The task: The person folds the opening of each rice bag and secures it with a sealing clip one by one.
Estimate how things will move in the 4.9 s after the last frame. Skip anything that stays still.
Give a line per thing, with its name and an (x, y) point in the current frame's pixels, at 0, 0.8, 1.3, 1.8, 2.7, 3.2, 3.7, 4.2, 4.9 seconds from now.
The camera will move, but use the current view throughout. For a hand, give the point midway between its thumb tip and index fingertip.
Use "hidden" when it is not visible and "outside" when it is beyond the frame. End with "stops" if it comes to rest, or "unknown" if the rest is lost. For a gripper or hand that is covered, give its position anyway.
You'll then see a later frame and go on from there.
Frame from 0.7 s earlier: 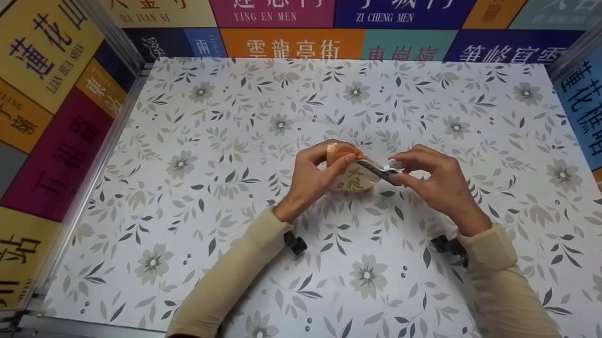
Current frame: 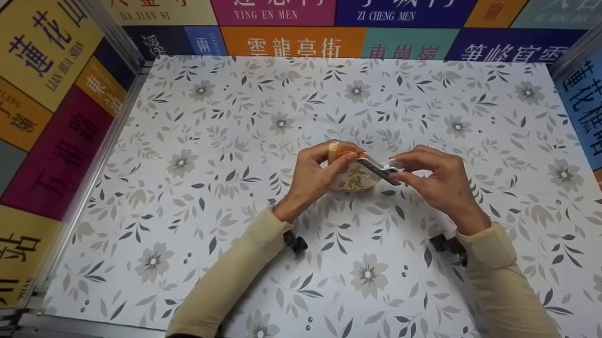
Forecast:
gray and white sealing clip: (380, 170) (379, 169) (380, 170) (378, 169) (378, 169) (375, 168) (375, 168) (373, 167) (369, 164)

